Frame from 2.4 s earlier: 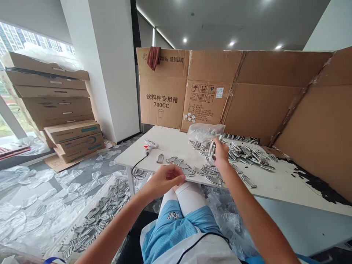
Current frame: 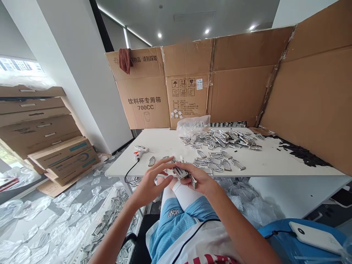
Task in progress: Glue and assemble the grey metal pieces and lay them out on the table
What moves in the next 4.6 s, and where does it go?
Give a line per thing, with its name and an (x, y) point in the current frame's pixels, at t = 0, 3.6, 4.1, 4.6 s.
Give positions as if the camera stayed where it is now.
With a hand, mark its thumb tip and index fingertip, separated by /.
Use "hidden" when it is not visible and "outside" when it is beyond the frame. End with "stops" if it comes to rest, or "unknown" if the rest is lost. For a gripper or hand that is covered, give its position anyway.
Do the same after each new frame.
bunch of grey metal pieces: (184, 175) (193, 162) (191, 164) (190, 165)
left hand: (172, 176)/(179, 166) (177, 150)/(179, 154) (176, 150)/(174, 155) (178, 160)/(178, 167)
right hand: (176, 164)/(175, 166) (188, 151)/(187, 155) unknown

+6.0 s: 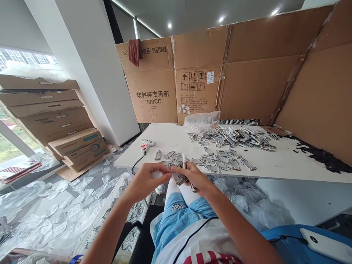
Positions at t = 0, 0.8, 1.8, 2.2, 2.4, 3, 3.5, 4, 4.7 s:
bunch of grey metal pieces: (182, 176) (176, 185) (176, 188) (176, 184) (176, 183) (180, 176) (179, 176) (179, 176) (183, 175)
grey metal piece: (177, 176) (173, 184) (173, 184) (169, 175) (167, 173) (146, 158) (151, 162) stops
left hand: (173, 175)/(172, 177) (170, 180)/(167, 184) (170, 181)/(168, 184) (172, 177)/(165, 172) (172, 176)/(166, 173) (154, 159)/(148, 164) (153, 158)/(148, 159) (162, 162)/(159, 165) (176, 171)/(174, 182)
right hand: (171, 167)/(174, 168) (165, 174)/(168, 179) (165, 170)/(167, 179) (168, 167)/(168, 176) (168, 167)/(169, 173) (175, 163)/(179, 170) stops

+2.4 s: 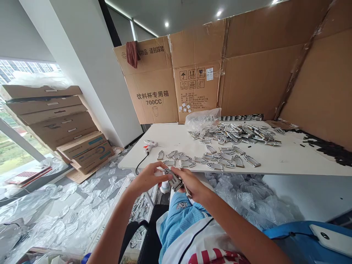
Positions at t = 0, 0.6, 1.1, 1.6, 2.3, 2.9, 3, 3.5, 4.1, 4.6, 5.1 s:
bunch of grey metal pieces: (178, 182) (182, 175) (181, 175) (182, 175) (185, 174) (182, 179) (181, 179) (182, 178) (186, 172) (185, 172) (183, 174)
grey metal piece: (169, 173) (147, 159) (153, 163) (153, 163) (153, 163) (153, 163) (153, 163) (153, 163) (153, 163) hidden hidden
grey metal piece: hidden hidden hidden hidden (180, 173) (178, 182) (177, 183) (174, 178) (179, 174) (154, 159) (147, 157)
left hand: (174, 175)/(168, 172) (155, 159)/(151, 164) (155, 158)/(150, 160) (164, 162)/(161, 165) (178, 171)/(176, 181) (178, 185)/(174, 192) (177, 186)/(173, 192) (178, 182)/(165, 186) (181, 170)/(177, 180) (160, 158)/(157, 167) (154, 155)/(151, 164)
right hand: (170, 167)/(171, 172) (177, 163)/(181, 169) (177, 163)/(180, 170) (176, 162)/(179, 169) (177, 163)/(181, 168) (171, 173)/(175, 177) (170, 174)/(174, 178) (171, 170)/(175, 174) (178, 160)/(179, 166) (177, 163)/(180, 168) (180, 167)/(176, 170)

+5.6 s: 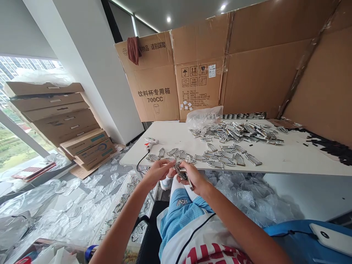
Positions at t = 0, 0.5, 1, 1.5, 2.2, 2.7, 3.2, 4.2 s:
bunch of grey metal pieces: (183, 174) (184, 171) (191, 166) (189, 168) (185, 179) (187, 181) hidden (190, 178)
grey metal piece: hidden (174, 165) (177, 166) (174, 165) (170, 177) (170, 176) (171, 175) (171, 173)
left hand: (177, 163)/(171, 170) (172, 155)/(168, 164) (169, 154)/(169, 164) (162, 153)/(158, 164) (156, 154)/(153, 162) (160, 154)/(158, 162) (164, 155)/(163, 164) (159, 160)/(156, 159)
right hand: (178, 165)/(177, 169) (178, 163)/(179, 165) (184, 157)/(186, 161) (181, 162)/(181, 163) (173, 171)/(177, 173) (174, 171)/(179, 175) unknown

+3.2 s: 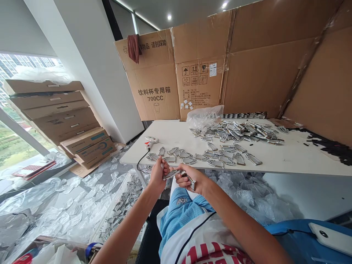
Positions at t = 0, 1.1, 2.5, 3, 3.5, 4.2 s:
bunch of grey metal pieces: hidden (190, 176) (195, 163) (191, 163) (186, 161) (185, 161)
grey metal piece: (171, 174) (171, 171) (179, 165) (179, 167) (177, 170) (177, 171)
left hand: (164, 154)/(163, 163) (159, 159)/(156, 158) (175, 159)/(170, 166) (176, 166)/(166, 174) (175, 170)/(166, 175) (180, 172)/(167, 176)

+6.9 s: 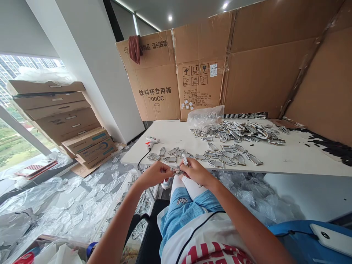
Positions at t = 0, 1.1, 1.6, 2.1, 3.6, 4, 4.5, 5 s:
bunch of grey metal pieces: (185, 161) (185, 161) (186, 160) (188, 158) (204, 155) (205, 157) (203, 158) (176, 173)
grey metal piece: (177, 171) (178, 172) (179, 171) (180, 168) (187, 160) stops
left hand: (177, 172)/(165, 181) (180, 174)/(173, 183) (179, 169)/(173, 181) (177, 166)/(161, 173) (166, 151)/(160, 165) (163, 150)/(160, 164) (163, 150)/(161, 163) (158, 152)/(156, 166)
right hand: (180, 167)/(182, 170) (178, 169)/(180, 169) (179, 167)/(180, 167) (181, 162)/(181, 162) (198, 159)/(199, 161) (200, 162)/(200, 161) (204, 160)/(201, 156) (165, 175)/(173, 182)

